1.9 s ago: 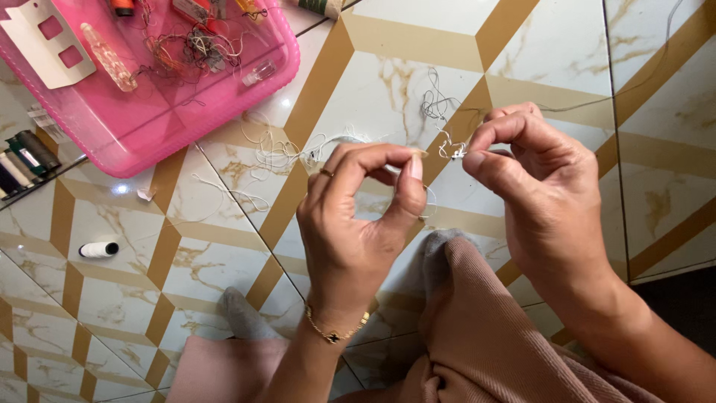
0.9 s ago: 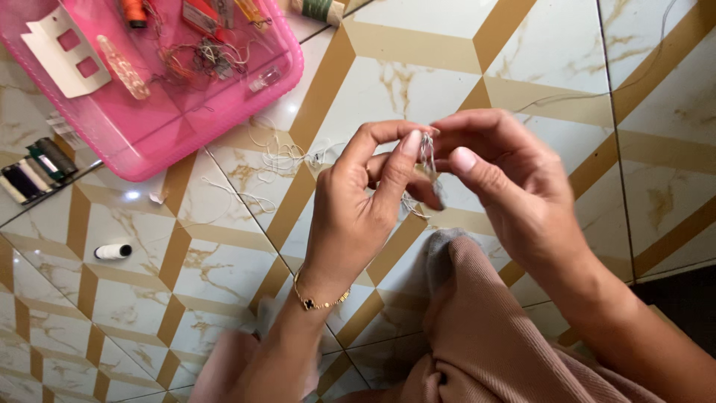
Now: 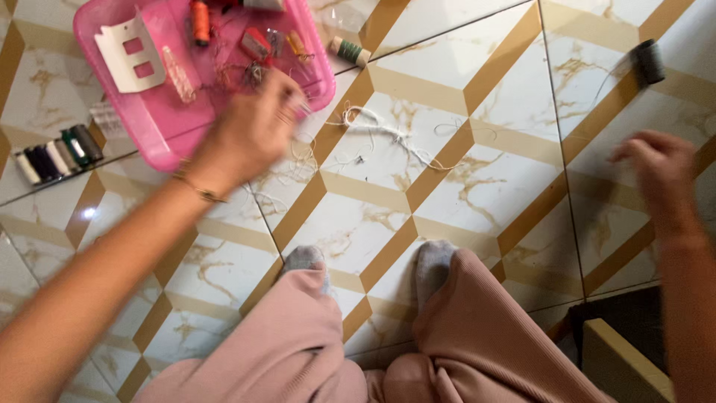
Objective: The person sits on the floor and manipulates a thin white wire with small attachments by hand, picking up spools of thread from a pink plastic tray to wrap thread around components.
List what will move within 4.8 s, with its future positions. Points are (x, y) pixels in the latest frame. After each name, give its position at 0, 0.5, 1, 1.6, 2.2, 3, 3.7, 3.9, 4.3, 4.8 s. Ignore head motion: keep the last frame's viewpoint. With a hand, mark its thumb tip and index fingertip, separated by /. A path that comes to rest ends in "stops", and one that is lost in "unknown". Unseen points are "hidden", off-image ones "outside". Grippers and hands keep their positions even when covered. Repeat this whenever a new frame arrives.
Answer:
tangled white thread: (375, 129) (410, 148) (377, 137) (382, 167) (388, 177) (368, 156) (361, 167) (338, 167) stops
thin sewing needle: hidden hidden hidden hidden hidden hidden hidden hidden (434, 183) (430, 208)
left hand: (293, 98)/(288, 95) (402, 144)/(414, 153) (340, 129)/(348, 137) (366, 188)/(377, 179) (362, 209)/(365, 212) (330, 184)/(326, 184) (318, 175)/(316, 158) (357, 163)/(356, 144) (427, 216)/(435, 163) (421, 214)/(424, 209)
right hand: (632, 156)/(618, 165) (458, 187)/(464, 143) (472, 187)/(468, 173) (555, 160)/(547, 163) (628, 116)/(621, 129) (587, 135)/(588, 145) (515, 152)/(522, 150) (465, 162)/(468, 153) (448, 195)/(450, 189) (435, 213)/(445, 188)

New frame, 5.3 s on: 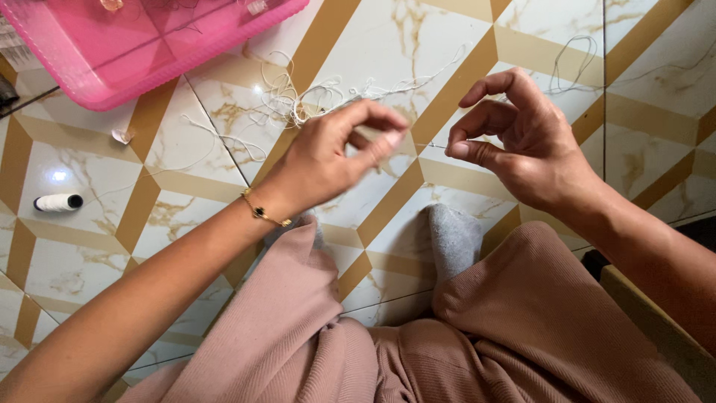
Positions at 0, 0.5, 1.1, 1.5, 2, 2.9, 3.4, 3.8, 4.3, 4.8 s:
thin sewing needle: (436, 146) (429, 144) (432, 147) (430, 147) (427, 146) (425, 127) (367, 83) hidden hidden hidden
left hand: (399, 140)/(403, 130) (413, 151)/(413, 144) (407, 157)/(399, 152) (413, 164)/(410, 140) (411, 155)/(410, 152) (412, 134)/(413, 122) (360, 99)/(357, 86) (275, 76)/(299, 69) (225, 78)/(244, 70) (239, 80)/(250, 67)
right hand: (457, 147)/(466, 104) (447, 147)/(448, 116) (454, 140)/(458, 105) (452, 143)/(457, 105) (447, 141)/(452, 106) (438, 119)/(449, 81) (377, 75)/(363, 45) (284, 42)/(277, 31) outside outside

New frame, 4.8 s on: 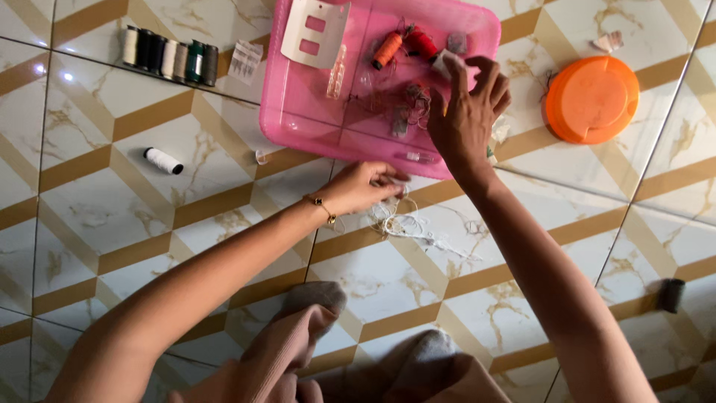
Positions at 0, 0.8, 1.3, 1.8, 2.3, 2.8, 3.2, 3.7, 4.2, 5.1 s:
small silver needle packet: hidden (421, 178) (456, 295) (445, 305) (440, 299) (465, 295) (477, 308) (496, 302) (506, 303) (494, 316)
thin sewing needle: hidden hidden hidden hidden hidden hidden (467, 272) (485, 286) (492, 291) (490, 299)
left hand: (400, 188)/(408, 182) (402, 200)/(398, 157) (456, 313)/(477, 286) (443, 314)/(453, 288) (444, 306)/(467, 274) (410, 177)/(390, 171) (453, 270)/(450, 263) (466, 294)/(468, 286) (469, 303)/(470, 296) (487, 299)/(481, 297)
right hand: (434, 97)/(450, 65) (439, 184)/(440, 183) (466, 296)/(459, 294) (452, 312)/(447, 311) (447, 301)/(445, 289) (469, 298)/(468, 299) (485, 309)/(472, 282) (507, 307)/(494, 270) (516, 307)/(515, 290) (496, 318)/(500, 303)

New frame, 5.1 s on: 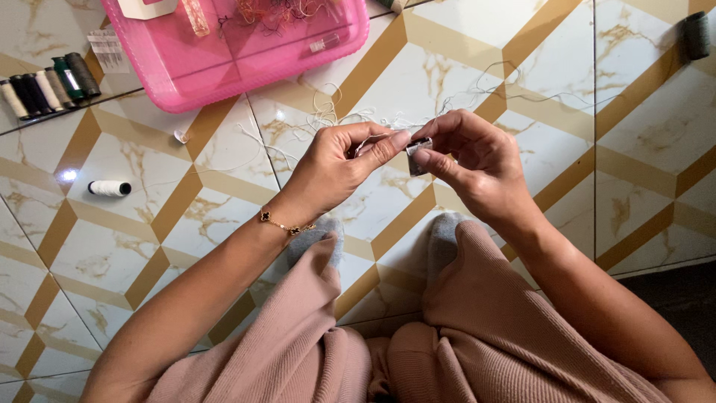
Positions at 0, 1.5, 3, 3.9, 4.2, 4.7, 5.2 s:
dark grey thread spool: (698, 35) (698, 35) (698, 35) outside outside hidden outside
small silver needle packet: (420, 157) (415, 154) (439, 150) (566, 101) stops
left hand: (401, 144)/(404, 146) (399, 146)/(405, 147) (386, 144)/(382, 137) (421, 100)/(413, 49) outside unknown
right hand: (420, 157)/(420, 140) (417, 153)/(415, 135) (423, 137)/(428, 135) outside outside unknown

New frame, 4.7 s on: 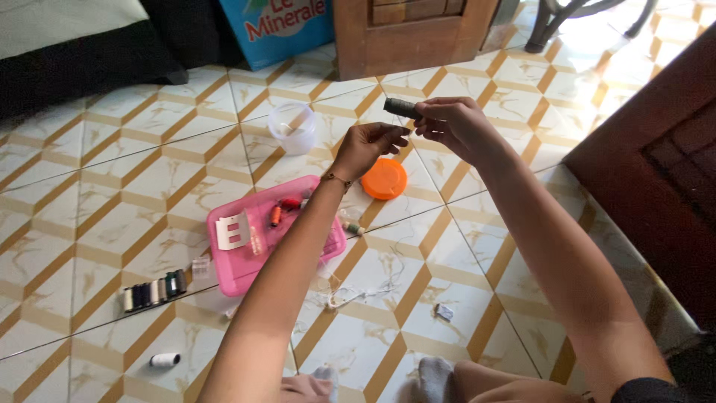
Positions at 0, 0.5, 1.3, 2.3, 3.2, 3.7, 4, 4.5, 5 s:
dark grey thread spool: (403, 109) (371, 147) (348, 185) (350, 214) (411, 155) (329, 165) (319, 228) (323, 234) (351, 166)
left hand: (400, 134)/(406, 132) (377, 162)/(380, 162) (348, 194)/(352, 188) (337, 190)/(333, 189) (221, 255)/(218, 245) (321, 206)/(326, 206) (310, 209)/(306, 209) (310, 229)/(311, 228) (308, 236)/(308, 236)
right hand: (424, 106)/(417, 110) (381, 146)/(381, 144) (362, 184)/(356, 177) (365, 212)/(359, 201) (417, 163)/(418, 155) (336, 170)/(335, 165) (335, 226)/(326, 219) (332, 223)/(330, 218) (360, 179)/(354, 171)

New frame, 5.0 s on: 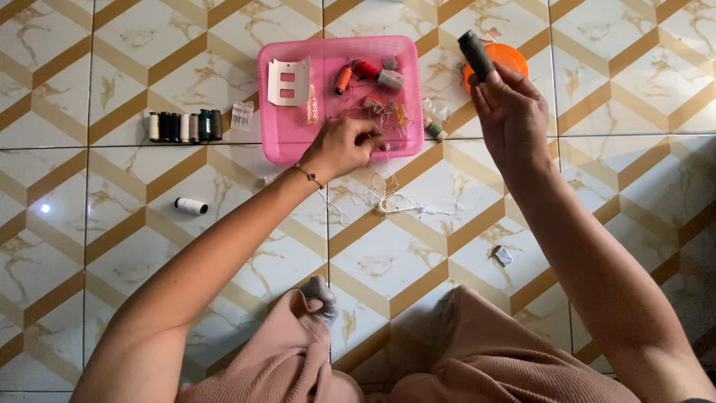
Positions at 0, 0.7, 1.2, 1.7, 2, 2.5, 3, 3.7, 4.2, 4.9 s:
dark grey thread spool: (477, 56) (458, 70) (456, 64) (416, 182) (443, 107) (432, 88) (411, 123) (449, 78) (408, 213) (385, 186)
left hand: (382, 139)/(381, 139) (393, 154)/(398, 157) (375, 125)/(379, 129) (372, 122)/(374, 126) (385, 163)/(392, 162) (385, 162)/(389, 166) (377, 140)/(377, 146) (392, 140)/(396, 151) (372, 127)/(377, 137) (368, 141)/(370, 144)
right hand: (490, 81)/(485, 66) (480, 82)/(481, 75) (467, 102)/(468, 89) (439, 176)/(430, 167) (459, 115)/(464, 108) (445, 112)/(446, 98) (430, 142)/(428, 129) (467, 101)/(463, 94) (430, 201)/(421, 193) (410, 184)/(408, 174)

